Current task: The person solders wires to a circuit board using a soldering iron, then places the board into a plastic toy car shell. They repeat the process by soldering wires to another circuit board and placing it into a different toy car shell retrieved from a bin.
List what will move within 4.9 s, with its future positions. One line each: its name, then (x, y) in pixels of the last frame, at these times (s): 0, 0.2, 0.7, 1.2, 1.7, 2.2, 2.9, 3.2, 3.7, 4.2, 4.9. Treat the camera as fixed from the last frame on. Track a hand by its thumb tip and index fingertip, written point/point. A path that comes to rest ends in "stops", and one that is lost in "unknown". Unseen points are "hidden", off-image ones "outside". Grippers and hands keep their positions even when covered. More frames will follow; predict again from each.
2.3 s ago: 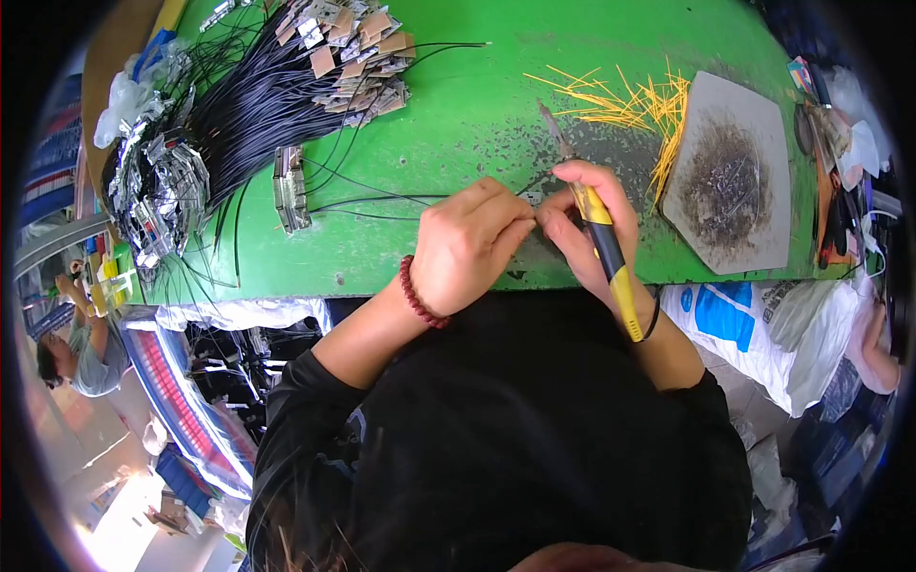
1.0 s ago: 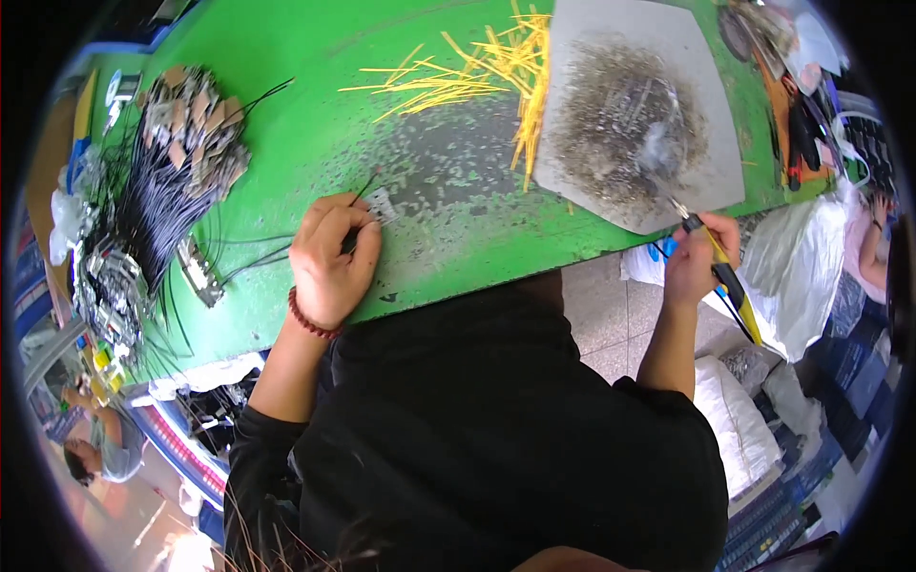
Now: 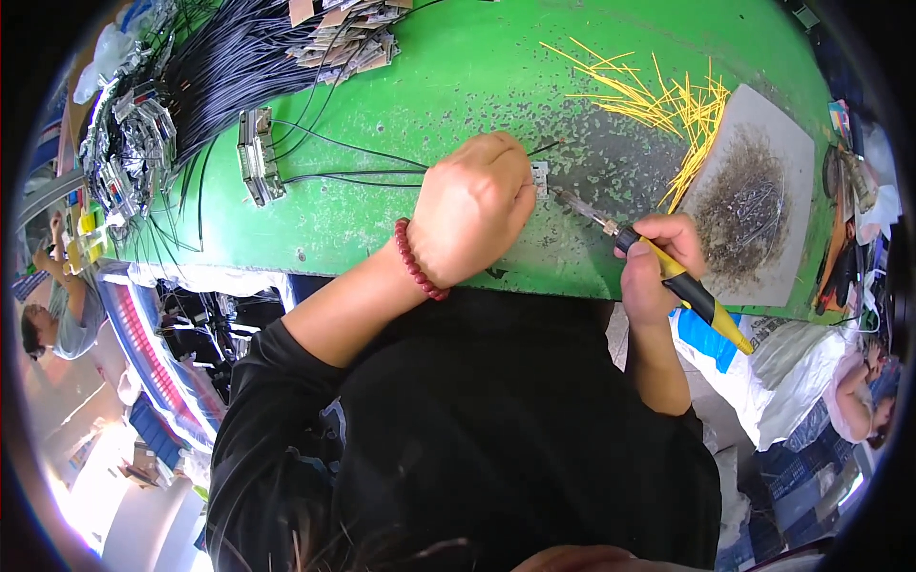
yellow and black soldering iron: (667, 272) (664, 271) (668, 271) (661, 265) (671, 268) (683, 242) (629, 211) (636, 214) (651, 239) (637, 228) (637, 252)
right hand: (632, 243)/(641, 230) (625, 241)/(635, 229) (638, 243)/(649, 230) (632, 238)/(636, 223) (650, 246)/(657, 225) (644, 190)/(652, 155) (560, 177)/(601, 131) (567, 182)/(613, 131) (619, 206)/(634, 165) (595, 187)/(608, 146) (591, 216)/(610, 181)

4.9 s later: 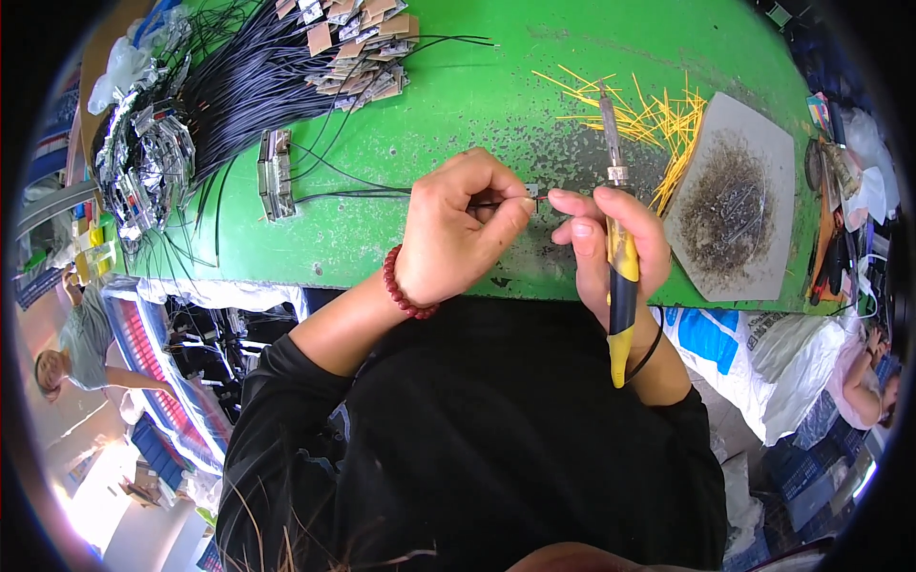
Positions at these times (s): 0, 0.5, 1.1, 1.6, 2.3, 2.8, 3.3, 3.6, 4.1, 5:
yellow and black soldering iron: (623, 250) (614, 253) (629, 234) (609, 235) (669, 267) (650, 266) (645, 266) (649, 264) (647, 266) (647, 255)
left hand: (523, 202)/(514, 203) (522, 201)/(511, 204) (527, 218)/(522, 216) (524, 222)/(518, 219) (513, 200)/(512, 200) (514, 198)/(511, 199) (517, 198)/(513, 198) (517, 197)/(513, 197) (520, 193)/(513, 192) (513, 175)/(514, 163)
right hand: (581, 222)/(595, 190) (569, 224)/(583, 202) (592, 210)/(602, 168) (546, 216)/(569, 173) (653, 246)/(628, 205) (610, 246)/(623, 230) (603, 247)/(617, 230) (612, 247)/(625, 230) (605, 248)/(620, 231) (616, 238)/(631, 206)

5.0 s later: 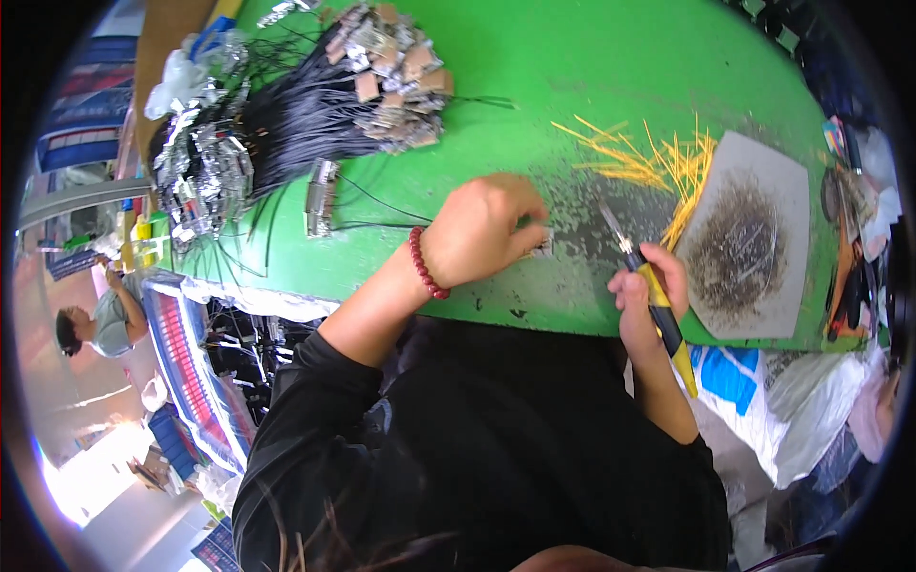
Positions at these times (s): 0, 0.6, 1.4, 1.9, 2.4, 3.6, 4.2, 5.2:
yellow and black soldering iron: (653, 293) (643, 277) (598, 255) (613, 265) (604, 251) (600, 265) (757, 382) (713, 354)
left hand: (531, 219)/(531, 208) (493, 195)/(495, 184) (504, 224)/(507, 220) (512, 224)/(505, 226) (519, 243)/(512, 240) (539, 248)/(539, 243) (526, 243)/(528, 240) (537, 242)/(536, 241)
right hand: (623, 277)/(640, 247) (600, 252)/(610, 224) (540, 230)/(557, 193) (558, 236)/(581, 206) (543, 238)/(558, 196) (576, 253)/(578, 212) (752, 355)/(760, 343) (701, 331)/(709, 317)

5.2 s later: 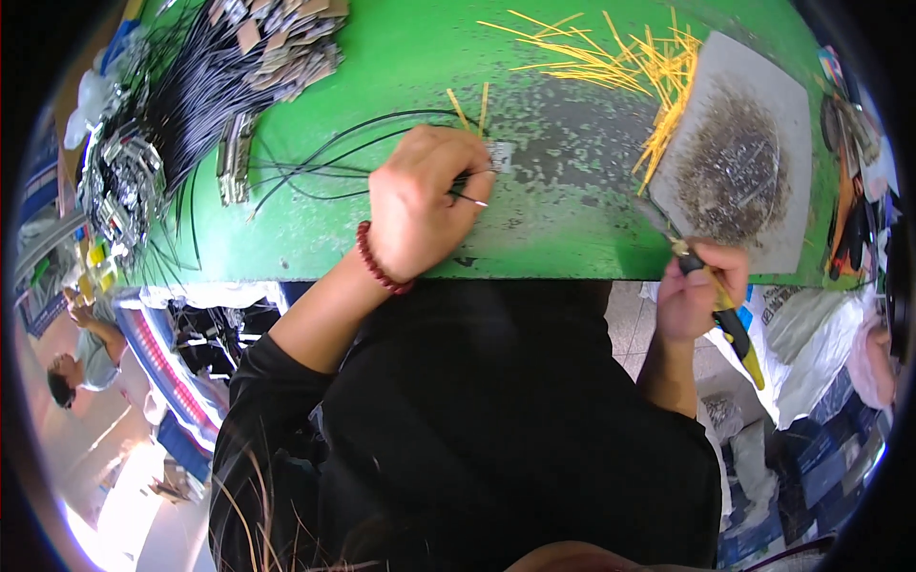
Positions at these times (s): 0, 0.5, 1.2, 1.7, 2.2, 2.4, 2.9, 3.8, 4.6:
yellow and black soldering iron: (713, 297) (626, 258) (632, 257) (628, 250) (619, 247) (617, 245) (616, 228) (591, 199) (568, 196)
right hand: (697, 269)/(704, 250) (583, 235)/(598, 215) (597, 234)/(610, 212) (593, 230)/(605, 211) (579, 227)/(594, 207) (577, 227)/(591, 207) (575, 210)/(590, 169) (532, 163)/(538, 127) (519, 165)/(520, 124)

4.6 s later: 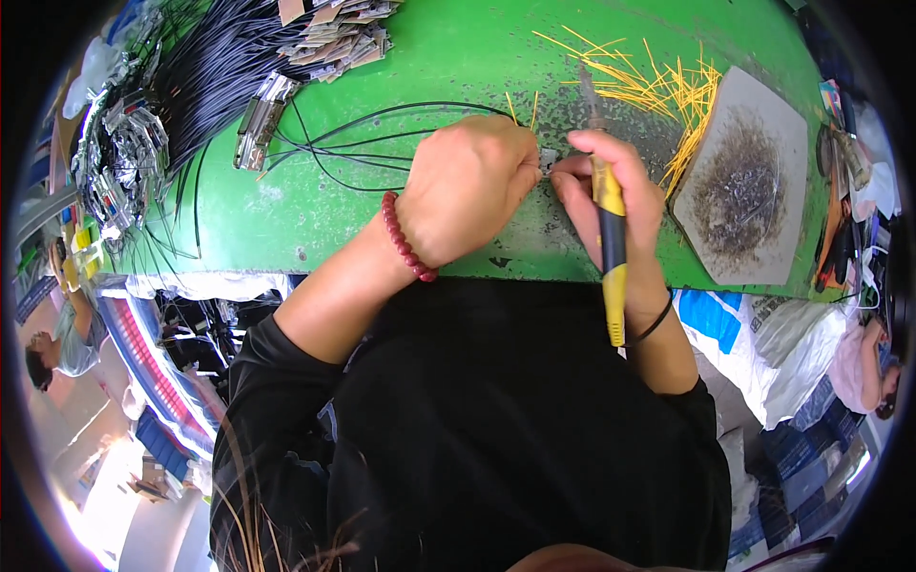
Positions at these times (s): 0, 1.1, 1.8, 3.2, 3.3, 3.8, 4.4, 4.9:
yellow and black soldering iron: (608, 207) (660, 260) (662, 258) (657, 253) (654, 251) (656, 255) (679, 255) (717, 242)
left hand: (530, 169)/(522, 161) (523, 164)/(513, 166) (525, 163)/(516, 163) (529, 155)/(511, 158) (529, 155)/(511, 158) (528, 157)/(510, 160) (525, 155)/(508, 162) outside
right hand: (562, 173)/(573, 135) (626, 239)/(640, 220) (629, 238)/(643, 222) (623, 230)/(638, 216) (620, 231)/(634, 215) (627, 238)/(639, 221) (647, 230)/(662, 199) (698, 207)/(706, 172)

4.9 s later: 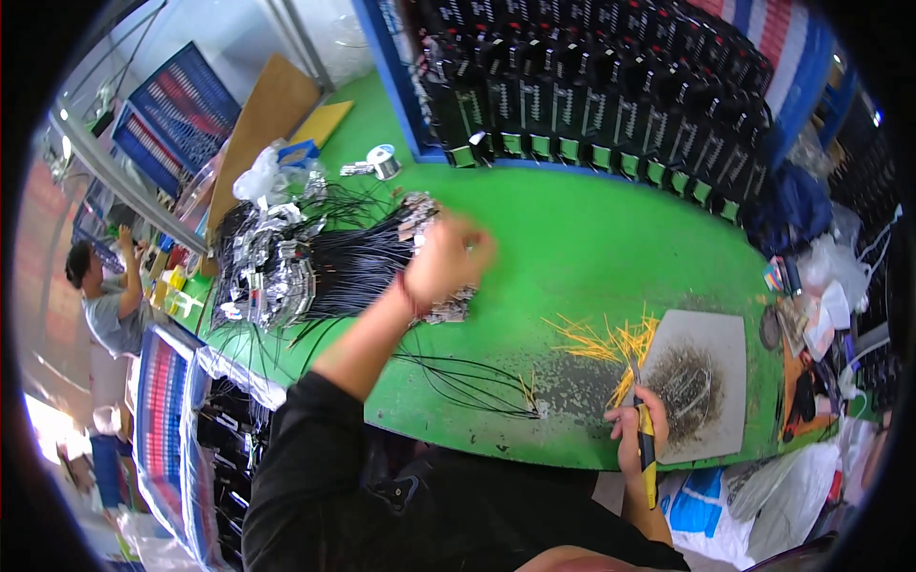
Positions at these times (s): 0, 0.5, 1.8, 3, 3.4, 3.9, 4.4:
yellow and black soldering iron: (644, 429) (620, 452) (671, 312) (618, 294) (581, 419) (563, 413) (576, 422)
black plastic toy car shell: (458, 103) (454, 102) (496, 309) (504, 321) (499, 329) stops
left hand: (490, 253)/(486, 247) (451, 72)/(433, 74) (492, 236)/(506, 203) (525, 404)/(527, 396) (523, 405)/(525, 399) (523, 408)/(520, 403) (517, 397)/(516, 396)
right hand: (626, 410)/(635, 388) (597, 421)/(605, 399) (631, 255)/(646, 246) (590, 279)/(604, 260) (548, 405)/(559, 380) (536, 403)/(545, 380) (546, 408)/(559, 388)

